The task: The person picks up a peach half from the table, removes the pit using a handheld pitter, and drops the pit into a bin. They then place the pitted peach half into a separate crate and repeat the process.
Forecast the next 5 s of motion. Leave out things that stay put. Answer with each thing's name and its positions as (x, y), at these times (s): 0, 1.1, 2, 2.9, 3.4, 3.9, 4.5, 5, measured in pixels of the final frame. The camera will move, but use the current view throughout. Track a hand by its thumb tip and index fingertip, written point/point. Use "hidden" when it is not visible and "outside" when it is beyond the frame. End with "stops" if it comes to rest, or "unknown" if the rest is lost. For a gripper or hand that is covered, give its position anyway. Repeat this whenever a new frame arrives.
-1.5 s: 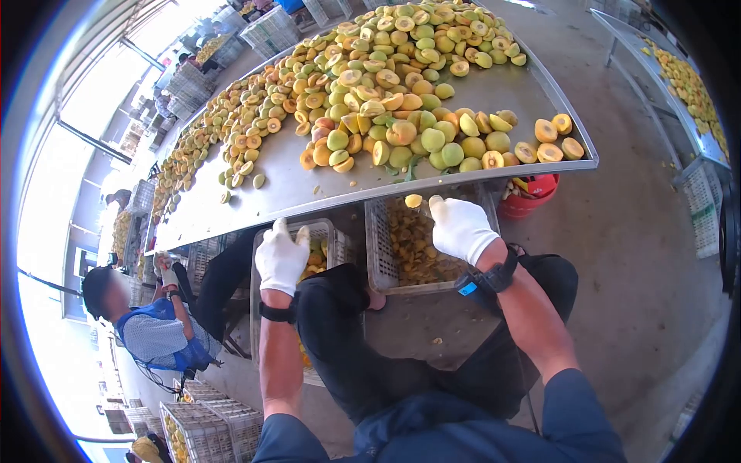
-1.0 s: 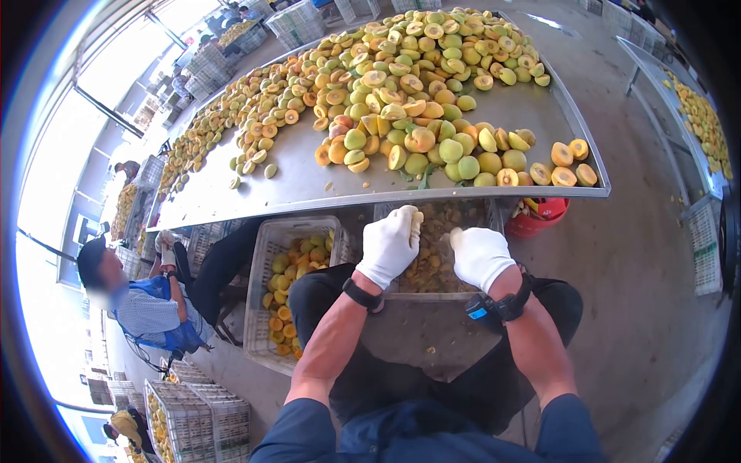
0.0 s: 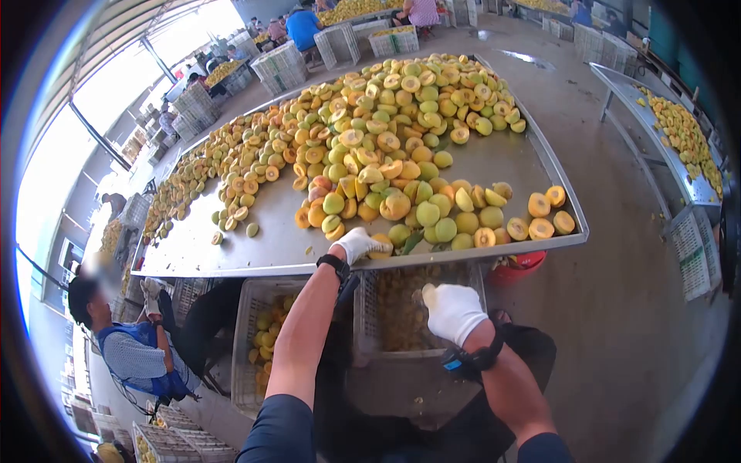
metal handheld pitter: (418, 296) (383, 281) (390, 285) (387, 290) (385, 289) (384, 283) (382, 281) (383, 288)
yellow peach half: (380, 245) (362, 270) (371, 275) (368, 279) (377, 272) (377, 263) (379, 264) (382, 274)
left hand: (390, 247)/(374, 246) (348, 260)/(374, 247) (359, 263)/(385, 255) (359, 263)/(380, 257) (378, 251)/(389, 261) (367, 241)/(386, 247) (370, 238)/(389, 249) (388, 256)/(401, 268)
right hand: (431, 304)/(433, 301) (389, 296)/(395, 286) (392, 302)/(396, 292) (390, 306)/(395, 293) (384, 303)/(389, 293) (377, 304)/(379, 297) (380, 303)/(380, 296) (387, 309)/(384, 308)

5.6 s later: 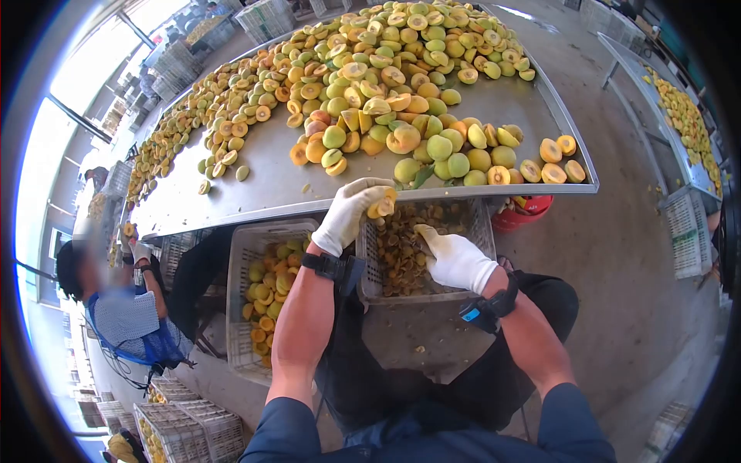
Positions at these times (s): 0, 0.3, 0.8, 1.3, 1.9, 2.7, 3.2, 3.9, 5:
metal handheld pitter: (418, 230) (430, 225) (425, 234) (441, 224) (422, 213) (411, 199) (400, 215) (401, 214) (396, 224)
green-skinned peach half: (408, 170) (408, 170) (408, 170) (411, 168) (398, 199) (392, 205) (382, 201) (386, 202) (390, 215)
green leaf: (423, 176) (423, 176) (423, 176) (417, 180) (387, 232) hidden hidden hidden hidden
left hand: (382, 189)/(391, 188) (387, 218)/(384, 188) (376, 185)/(366, 183) (418, 175)/(405, 172) (378, 194)/(403, 177) (381, 183)/(403, 170) (367, 180)/(393, 180) (371, 184)/(394, 181) (395, 193)/(399, 189)
right hand: (432, 259)/(423, 230) (449, 246)/(441, 223) (445, 250)/(440, 239) (459, 239)/(454, 230) (435, 232)/(435, 213) (410, 216)/(417, 204) (406, 229)/(412, 216) (406, 228)/(411, 218) (401, 247)/(404, 236)

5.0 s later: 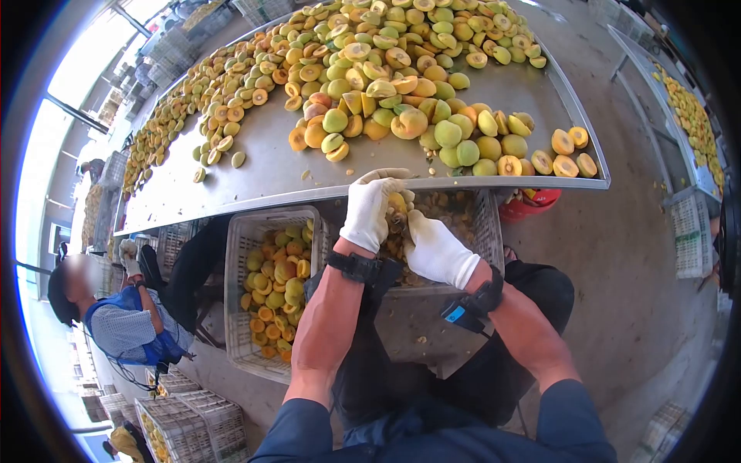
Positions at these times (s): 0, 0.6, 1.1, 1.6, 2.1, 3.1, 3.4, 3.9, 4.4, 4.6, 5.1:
metal handheld pitter: (402, 215) (402, 217) (409, 226) (407, 224) (407, 226) (408, 225) (414, 214) (411, 221) (411, 220) (417, 228) (424, 217)
green-skinned peach half: (396, 206) (400, 196) (405, 205) (405, 205) (403, 200) (407, 208) (409, 191) (410, 199) (401, 190) (379, 182) (409, 220)
left hand: (401, 183)/(406, 178) (392, 166)/(397, 154) (408, 180)/(418, 174) (416, 183)/(425, 181) (398, 175)/(407, 163) (418, 184)/(427, 189) (392, 166)/(417, 164) (407, 170)/(423, 190) (391, 170)/(408, 181) (366, 164)/(389, 166) (428, 221)/(426, 206)
right hand: (407, 241)/(410, 228) (402, 242)/(404, 231) (407, 256)/(410, 249) (405, 256)/(409, 251) (406, 254)/(409, 246) (413, 251)/(415, 246) (417, 241)/(424, 239) (414, 248)/(420, 244) (410, 247)/(411, 243) (415, 259)/(410, 251) (443, 242)/(433, 211)

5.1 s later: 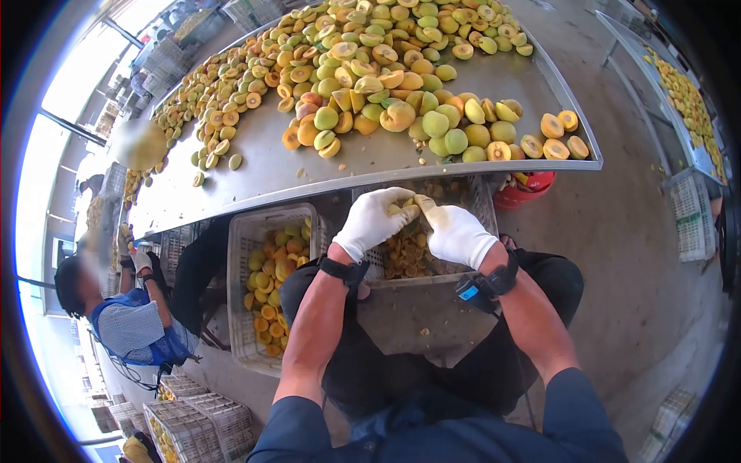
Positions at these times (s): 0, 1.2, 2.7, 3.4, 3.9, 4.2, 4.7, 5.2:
metal handheld pitter: (415, 205) (415, 209) (395, 183) (390, 186) (387, 190) (390, 190) (387, 192) (388, 197)
orange-fleshed peach half: hidden hidden (356, 166) (371, 174) (377, 181) stops
left hand: (418, 208)/(416, 194) (303, 178)/(299, 179) (336, 154)/(369, 154) (374, 161)/(377, 150) (362, 155)/(378, 151) (363, 156)/(383, 152) (359, 162)/(379, 145) (358, 166)/(374, 149)
right hand: (435, 228)/(423, 199) (427, 226)/(424, 206) (404, 201)/(404, 181) (393, 199)/(404, 191) (388, 207)/(399, 200) stops

